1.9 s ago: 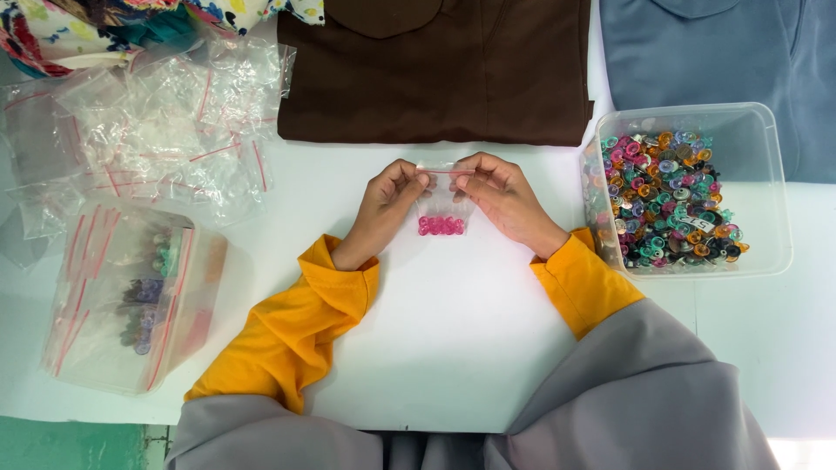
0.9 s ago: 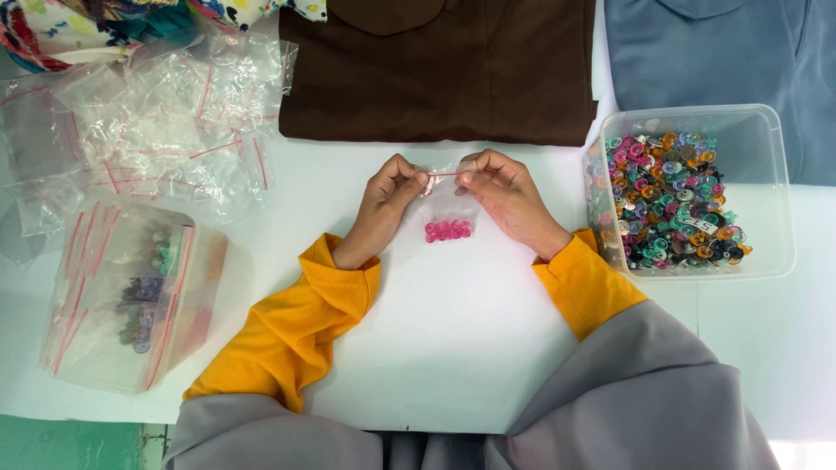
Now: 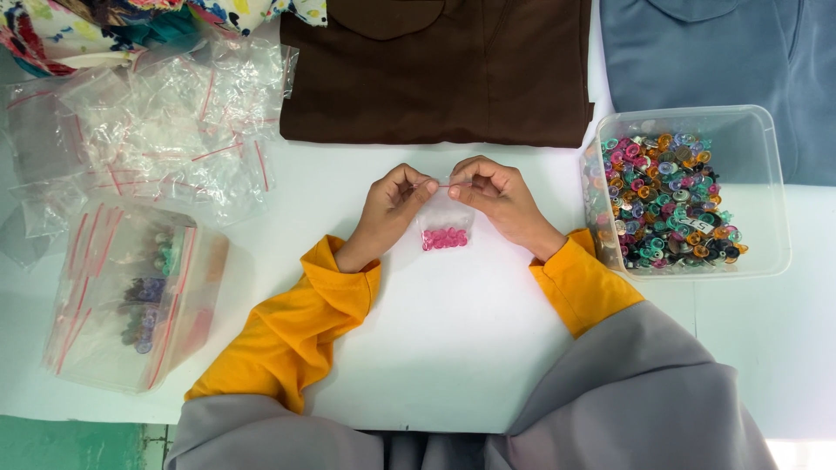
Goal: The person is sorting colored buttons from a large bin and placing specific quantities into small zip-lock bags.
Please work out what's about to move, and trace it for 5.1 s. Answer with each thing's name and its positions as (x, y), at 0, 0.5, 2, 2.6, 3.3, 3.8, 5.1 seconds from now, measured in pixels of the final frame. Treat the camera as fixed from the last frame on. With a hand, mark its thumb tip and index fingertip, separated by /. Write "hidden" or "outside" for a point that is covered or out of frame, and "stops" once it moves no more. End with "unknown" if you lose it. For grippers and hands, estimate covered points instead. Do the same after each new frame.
small zip-lock bag of pink buttons: (445, 218) (443, 213) (230, 214) (229, 259) (267, 298) (301, 307) hidden
clear plastic box of filled button bags: (136, 294) (136, 294) (100, 322) (192, 330) (208, 322) (187, 332) (207, 325)
left hand: (433, 184)/(431, 189) (430, 184)/(422, 187) (192, 278)/(149, 278) (268, 363)/(271, 349) (273, 365)/(279, 356) (255, 365)/(262, 357) (257, 342)/(263, 350)
right hand: (449, 191)/(453, 186) (456, 181)/(458, 178) (231, 250)/(221, 231) (232, 288)/(219, 278) (276, 300)/(283, 301) (317, 287)/(319, 293) (183, 360)/(288, 349)

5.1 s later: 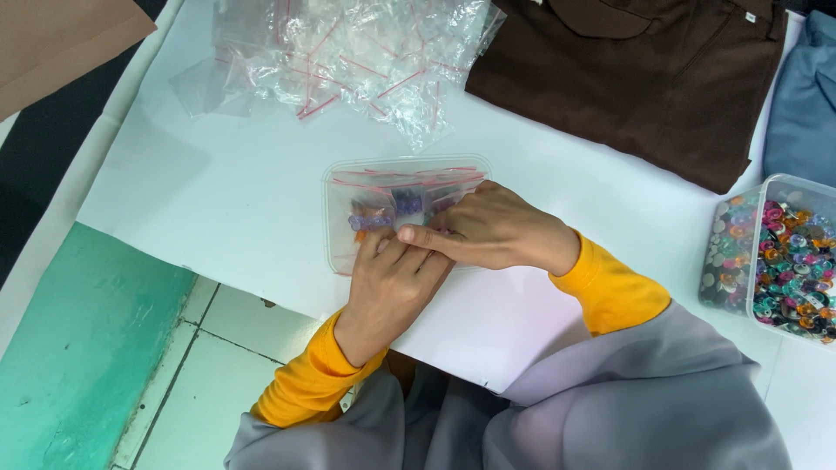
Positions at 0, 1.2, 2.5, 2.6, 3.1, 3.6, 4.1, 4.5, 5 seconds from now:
small zip-lock bag of pink buttons: hidden (451, 239) (348, 150) (348, 150) hidden hidden hidden hidden hidden
clear plastic box of filled button bags: (408, 215) (404, 215) (313, 154) stops
left hand: (442, 247)/(439, 256) (306, 292)/(295, 208) (403, 272)/(359, 244) (415, 264)/(380, 232) (569, 279)/(565, 228) (757, 301)/(787, 258) (729, 271)/(765, 237) (795, 259)/(808, 243) outside
right hand: (400, 234)/(456, 264) (465, 294)/(481, 200) (401, 189)/(395, 172) (418, 213)/(412, 201) (604, 272)/(607, 249) (809, 317)/outside (768, 291)/(807, 236) (824, 278)/outside outside

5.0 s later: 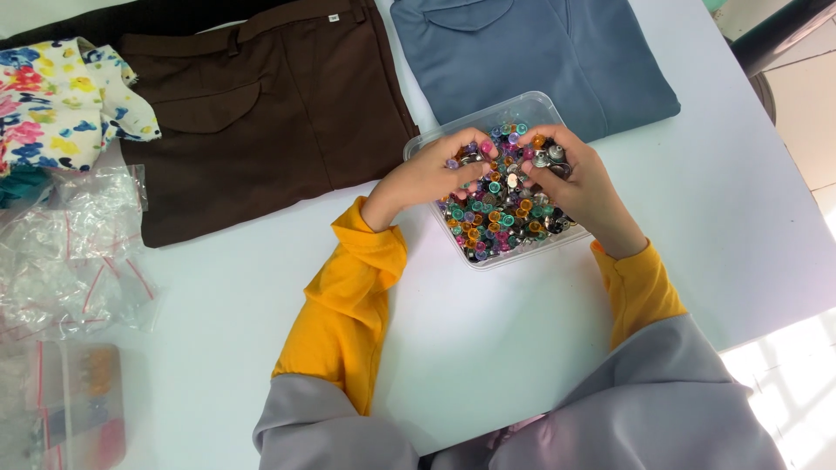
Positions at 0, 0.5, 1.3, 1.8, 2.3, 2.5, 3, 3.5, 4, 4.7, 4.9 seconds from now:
left hand: (483, 167)/(494, 156) (470, 163)/(499, 139) (492, 170)/(496, 104) (490, 189)/(501, 156) (489, 187)/(489, 188) (491, 178)/(499, 141) (496, 170)/(505, 146) (498, 170)/(503, 151) (463, 204)/(467, 198) (332, 253)/(337, 244) (334, 255)/(336, 241)
right hand: (529, 167)/(523, 143) (528, 159)/(516, 144) (508, 185)/(491, 147) (510, 190)/(499, 176) (520, 167)/(509, 153) (518, 168)/(511, 150) (519, 170)/(512, 146) (509, 179)/(513, 169) (518, 199)/(520, 204) (363, 253)/(352, 254) (357, 244)/(348, 242)

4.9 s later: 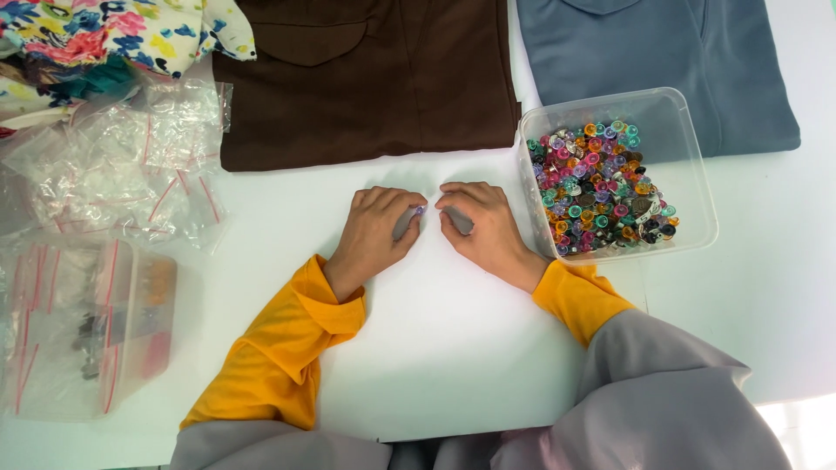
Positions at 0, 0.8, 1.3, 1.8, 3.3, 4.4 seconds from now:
translucent purple button: (419, 210) (419, 206) (344, 224) stops
left hand: (417, 218)/(423, 205) (419, 213)/(421, 201) (428, 222)/(427, 197) (561, 205)/(569, 177) (570, 159)/(576, 146) (477, 214)/(485, 208)
right hand: (444, 212)/(438, 207) (452, 210)/(446, 194) (450, 233)/(443, 217) (603, 192)/(597, 166) (594, 169)/(587, 162) (578, 222)/(544, 204)

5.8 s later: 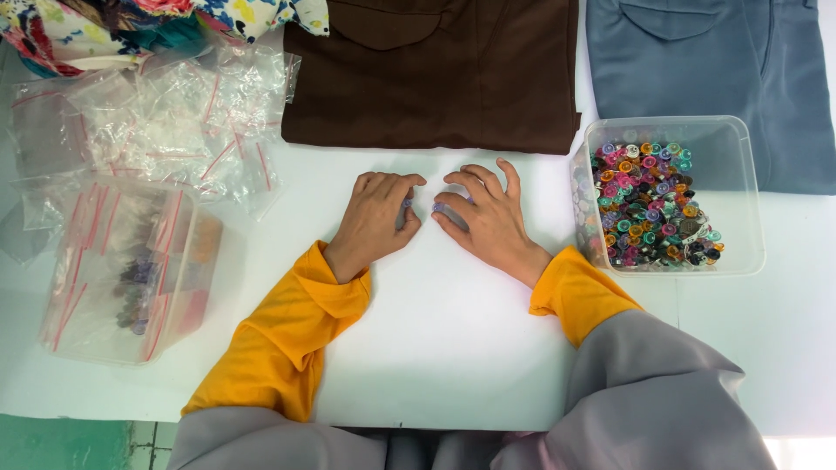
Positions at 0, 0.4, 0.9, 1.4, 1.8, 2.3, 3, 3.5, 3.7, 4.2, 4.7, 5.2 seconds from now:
left hand: (410, 207)/(422, 183) (412, 213)/(424, 185) (413, 204)/(425, 188) (413, 206)/(425, 188) (413, 205)/(424, 187) (496, 258)/(509, 243) (604, 195)/(599, 192) (644, 173)/(670, 141) (648, 184)/(683, 133) (632, 200)/(637, 197) (657, 200)/(675, 185) (664, 204)/(683, 192)
right hand: (435, 210)/(440, 201) (447, 206)/(452, 185) (465, 204)/(463, 195) (492, 206)/(486, 189) (498, 206)/(492, 188) (523, 273)/(521, 262) (648, 220)/(651, 181) (688, 200)/(678, 186) (703, 195)/(694, 176) (706, 198)/(690, 179) (689, 203)/(683, 188) (722, 215)/(708, 206)

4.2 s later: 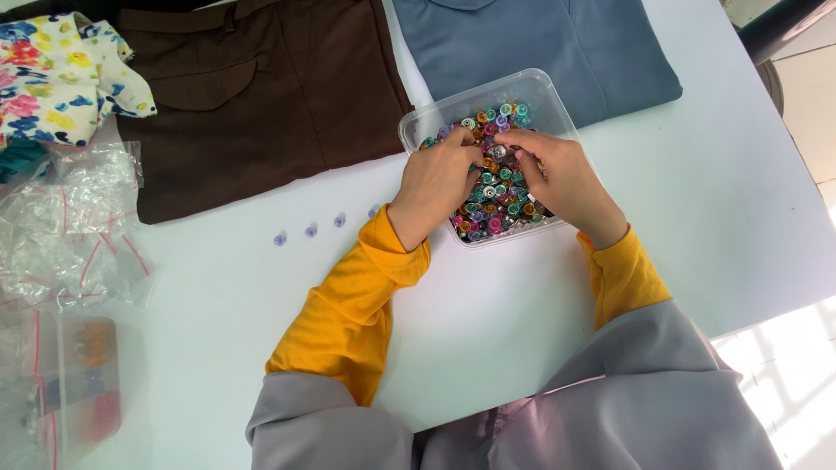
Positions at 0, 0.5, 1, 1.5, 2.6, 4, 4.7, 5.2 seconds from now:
translucent purple button: hidden (479, 159) (460, 174) (336, 260) (339, 239) (343, 230) stops
translucent purple button: hidden hidden (539, 156) hidden (375, 229) (378, 223) stops
translucent purple button: hidden hidden hidden hidden hidden hidden (489, 166) (471, 169)
left hand: (475, 172)/(479, 168) (480, 169)/(482, 152) (467, 176)/(471, 161) (338, 264)/(340, 253) (338, 247)/(342, 238) (461, 183)/(468, 173) (485, 171)/(488, 161) (476, 174)/(481, 158)
right hand: (519, 154)/(499, 140) (504, 163)/(494, 152) (539, 164)/(521, 161) (415, 280)/(410, 268) (375, 232)/(371, 227) (497, 169)/(491, 158) (512, 135)/(502, 130) (498, 147)/(504, 138)

